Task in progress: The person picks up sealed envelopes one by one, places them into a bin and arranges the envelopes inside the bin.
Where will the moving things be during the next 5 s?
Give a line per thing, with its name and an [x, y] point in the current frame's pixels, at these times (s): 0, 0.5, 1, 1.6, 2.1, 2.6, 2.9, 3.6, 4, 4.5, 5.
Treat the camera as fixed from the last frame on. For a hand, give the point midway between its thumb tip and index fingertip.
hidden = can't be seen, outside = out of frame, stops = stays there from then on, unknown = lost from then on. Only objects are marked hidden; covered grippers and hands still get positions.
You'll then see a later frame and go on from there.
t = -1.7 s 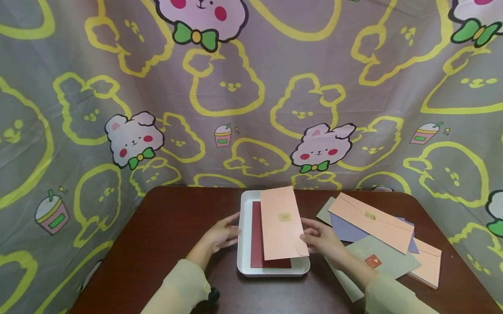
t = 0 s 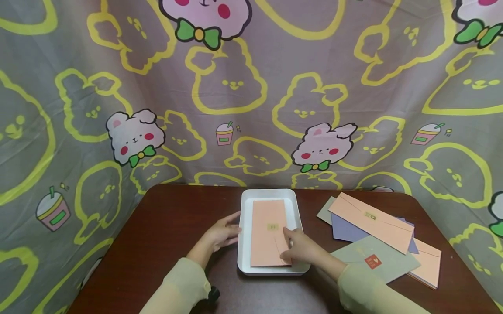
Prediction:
right hand: [282, 244] [283, 244] [282, 253] [286, 256] [287, 257] [287, 257] [284, 249] [296, 224] [310, 213] [349, 200] [377, 198]

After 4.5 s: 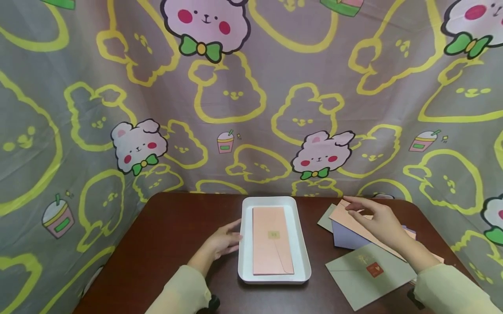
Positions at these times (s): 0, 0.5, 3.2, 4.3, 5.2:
pink envelope with gold sticker: [368, 227] [368, 227] [376, 232] [373, 237] [370, 240]
right hand: [348, 206] [376, 203] [394, 235] [393, 238] [390, 240]

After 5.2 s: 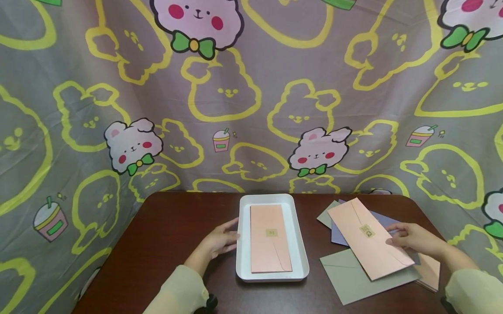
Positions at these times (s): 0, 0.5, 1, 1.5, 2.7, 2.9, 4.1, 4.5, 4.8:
pink envelope with gold sticker: [368, 236] [363, 238] [360, 236] [355, 230] [331, 228] [325, 227] [288, 228] [280, 230] [276, 231]
right hand: [388, 237] [376, 234] [376, 233] [372, 226] [350, 226] [343, 226] [302, 226] [294, 227] [288, 229]

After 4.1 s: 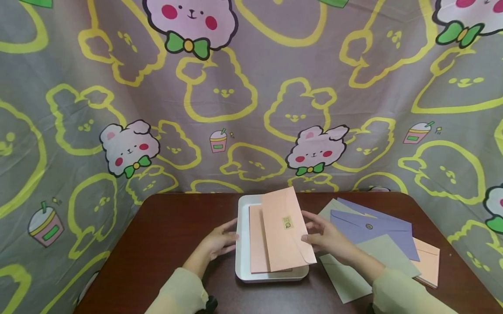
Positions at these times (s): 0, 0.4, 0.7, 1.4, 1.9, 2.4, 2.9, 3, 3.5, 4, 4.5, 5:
pink envelope with gold sticker: [286, 228] [279, 230] [274, 231] [269, 232] [267, 236] stops
right hand: [301, 225] [292, 227] [287, 229] [282, 231] [278, 239] [278, 243] [280, 250] [280, 251] [280, 246] [276, 224] [283, 216] [303, 211]

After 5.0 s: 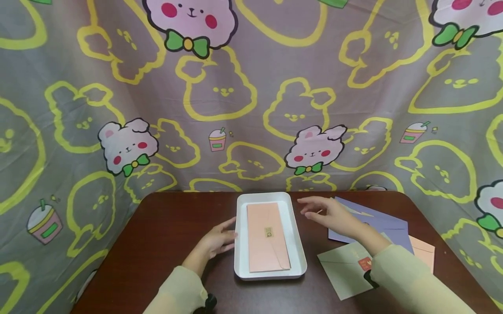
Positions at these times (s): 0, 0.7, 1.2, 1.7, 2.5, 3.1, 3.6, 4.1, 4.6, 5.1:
gray-green envelope with red sticker: [359, 266] [359, 266] [359, 266] [364, 262] [367, 264] [366, 263] [366, 265] [363, 266] [360, 255] [359, 248]
right hand: [302, 209] [341, 225] [357, 243] [372, 257] [373, 256] [374, 256] [378, 255] [379, 253] [382, 249] [380, 246]

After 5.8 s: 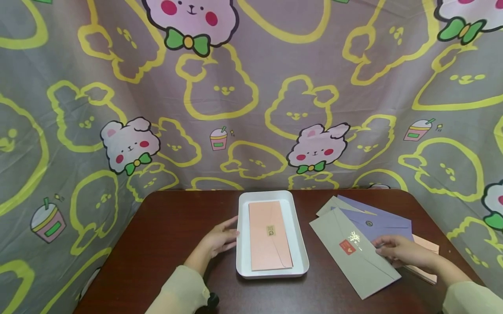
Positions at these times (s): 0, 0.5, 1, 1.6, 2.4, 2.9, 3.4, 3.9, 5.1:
gray-green envelope with red sticker: [353, 249] [349, 244] [339, 230] [326, 214] [294, 223] [280, 226] [271, 228] [269, 229] [268, 234]

